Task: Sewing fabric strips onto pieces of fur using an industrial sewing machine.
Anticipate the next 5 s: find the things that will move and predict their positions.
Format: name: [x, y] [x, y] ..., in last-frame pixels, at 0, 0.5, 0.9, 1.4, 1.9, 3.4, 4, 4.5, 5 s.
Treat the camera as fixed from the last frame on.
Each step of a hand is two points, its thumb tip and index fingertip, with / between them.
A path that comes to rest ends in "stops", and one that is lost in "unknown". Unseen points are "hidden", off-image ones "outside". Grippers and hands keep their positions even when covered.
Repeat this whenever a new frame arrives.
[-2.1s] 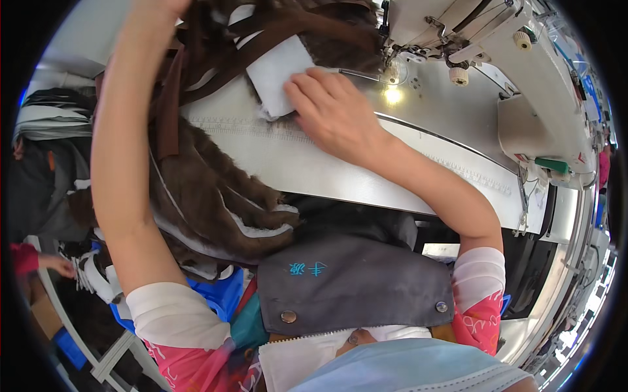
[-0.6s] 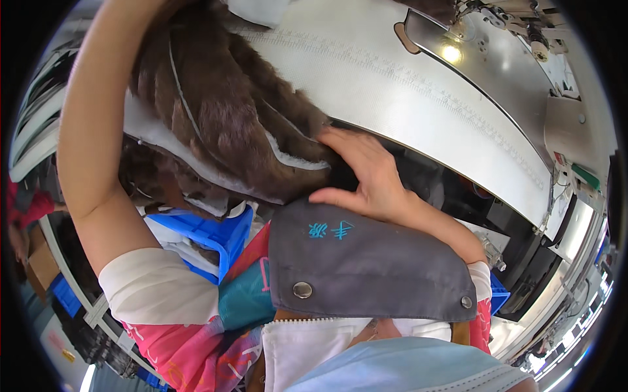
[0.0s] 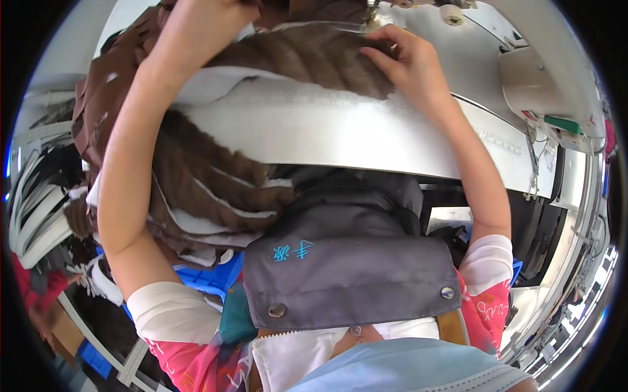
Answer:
bunch of brown fabric strips: [116, 83] [184, 55] [183, 21] [194, 34] [198, 21] [222, 12] [206, 14] [214, 6] [207, 13]
brown fur piece with white backing: [294, 59] [302, 108] [288, 69] [308, 71] [308, 71] [308, 71] [299, 61] [295, 69] [294, 71]
left hand: outside [313, 77]/[329, 58] [337, 26]/[340, 26] [334, 7]/[341, 25] [343, 34]/[348, 19] [359, 48]/[356, 37] [339, 25]/[336, 17] [352, 37]/[339, 35] [325, 29]/[315, 22]
right hand: [365, 52]/[374, 44] [352, 107]/[334, 89] [342, 69]/[334, 52] [351, 44]/[346, 42] [379, 55]/[379, 52] [374, 61]/[362, 60] [382, 82]/[359, 63] [379, 86]/[358, 69] [372, 75]/[355, 60]

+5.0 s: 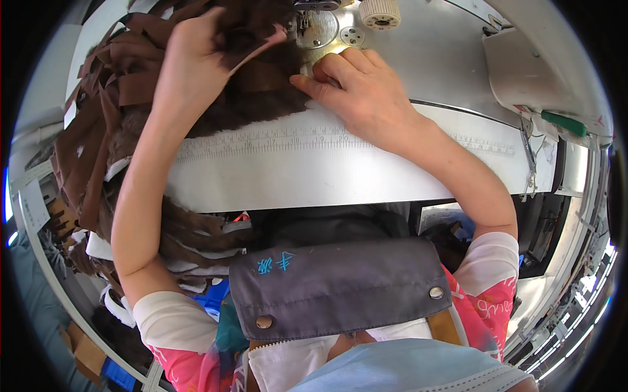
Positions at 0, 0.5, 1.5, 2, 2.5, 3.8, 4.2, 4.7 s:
bunch of brown fabric strips: [132, 73] [155, 62] [160, 41] [97, 88] [95, 101] [117, 89] [93, 82] [117, 77]
brown fur piece with white backing: [240, 103] [239, 75] [244, 36] [266, 13] stops
brown fur piece with white backing: hidden hidden hidden hidden [178, 187] [261, 73] [236, 96] [247, 120]
stack of brown fur pieces: [191, 235] [191, 235] [191, 235] [191, 235] [172, 221] [197, 210] stops
left hand: [258, 54]/[245, 49] [258, 87]/[288, 64] [258, 59]/[289, 37] [184, 13]/[200, 6] [120, 152]/[124, 143] [200, 125]/[211, 108] [179, 34]/[188, 19] [267, 88]/[264, 64]
right hand: [325, 95]/[302, 81] [335, 81]/[311, 66] [339, 59]/[319, 46] [343, 100]/[328, 85] [230, 230]/[225, 194] [316, 54]/[318, 27] [329, 87]/[324, 72] [313, 47]/[290, 58]

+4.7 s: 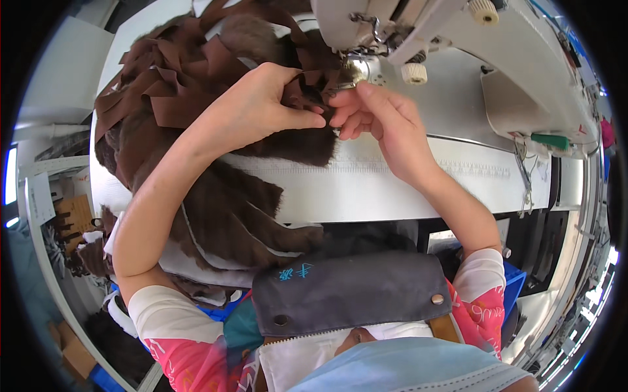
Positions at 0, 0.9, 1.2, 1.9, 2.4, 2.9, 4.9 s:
bunch of brown fabric strips: [186, 83] [197, 85] [198, 86] [189, 81] [200, 85] [193, 83] [208, 84]
brown fur piece with white backing: [285, 145] [285, 145] [285, 145] [284, 134] [292, 138] [294, 138] [297, 102]
left hand: [319, 120]/[314, 100] [319, 108]/[319, 94] [323, 110]/[325, 94] [317, 105]/[316, 94] [321, 113]/[308, 99] [302, 90]/[319, 74] [303, 113]/[330, 94]
right hand: [358, 92]/[338, 98] [352, 111]/[344, 103] [347, 116]/[344, 109] [337, 163]/[328, 147] [353, 159]/[345, 146] [350, 148]/[332, 127] [367, 113]/[348, 97]

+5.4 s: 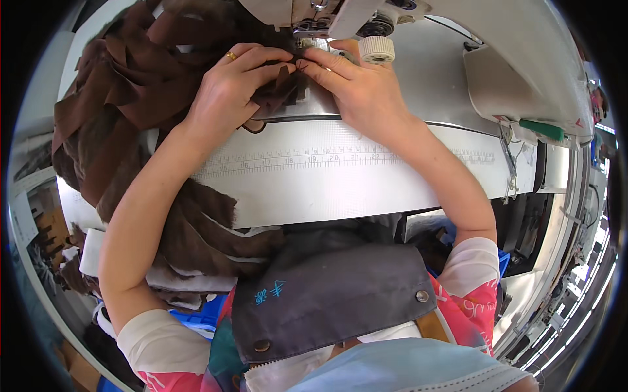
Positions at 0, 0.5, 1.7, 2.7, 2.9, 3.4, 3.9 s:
bunch of brown fabric strips: [147, 78] [142, 67] [84, 142] [153, 97] [146, 102] [162, 134] [163, 93]
brown fur piece with white backing: [264, 42] [264, 42] [264, 42] [228, 11] outside [251, 3] hidden
brown fur piece with white backing: [245, 69] [240, 63] [182, 81] [182, 81] [209, 34] [229, 41] hidden
left hand: [261, 92]/[284, 65] [259, 82]/[281, 59] [74, 67]/[92, 53] outside [224, 26]/[197, 25] [191, 27]/[197, 18] unknown
right hand: [328, 82]/[304, 66] [326, 82]/[306, 71] [298, 149]/[287, 117] [234, 82]/[222, 95] [187, 72]/[187, 73] [226, 143]/[214, 109] [254, 75]/[241, 62]

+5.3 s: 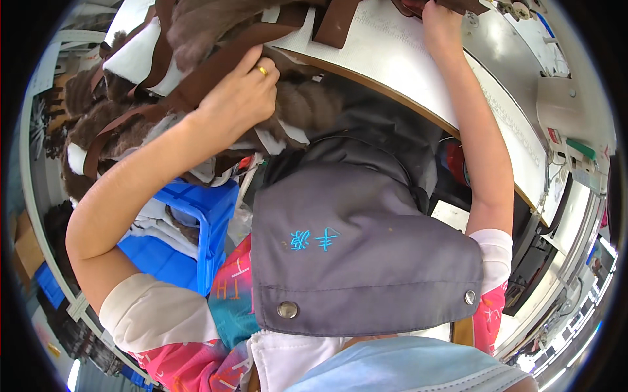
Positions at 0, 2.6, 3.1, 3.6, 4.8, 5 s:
bunch of brown fabric strips: [339, 18] hidden outside outside outside outside
stack of brown fur pieces: [240, 54] [330, 23] stops

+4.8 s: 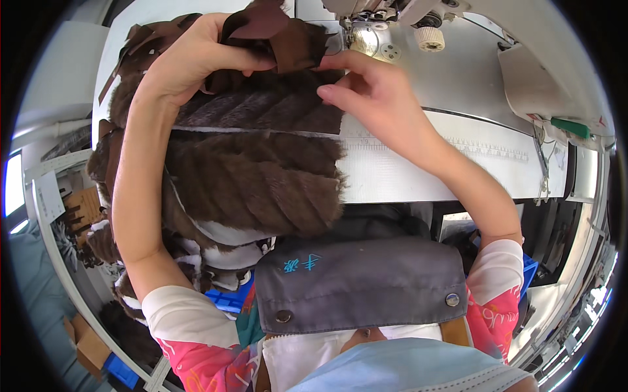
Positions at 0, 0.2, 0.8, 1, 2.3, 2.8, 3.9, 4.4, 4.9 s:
bunch of brown fabric strips: [226, 39] [241, 28] [283, 40] [295, 30] [205, 59] [205, 52] [207, 45] [222, 51] [221, 49]
brown fur piece with white backing: [255, 103] [255, 103] [255, 103] [255, 103] [255, 103] [255, 103] [283, 96] [281, 90] [271, 83]
left hand: [266, 59]/[266, 53] [275, 53]/[271, 54] [272, 58]/[310, 2] [288, 60]/[318, 24] [312, 79]/[296, 83] [306, 73]/[306, 76] [311, 69]/[321, 65] [300, 106]/[326, 80] [308, 90]/[333, 70]
right hand: [328, 87]/[319, 73] [303, 70]/[292, 55] [304, 78]/[301, 76] [302, 79]/[301, 72] [360, 104]/[355, 92] [340, 129]/[337, 109] [363, 117]/[344, 100] [360, 107]/[340, 90] [373, 93]/[353, 75]

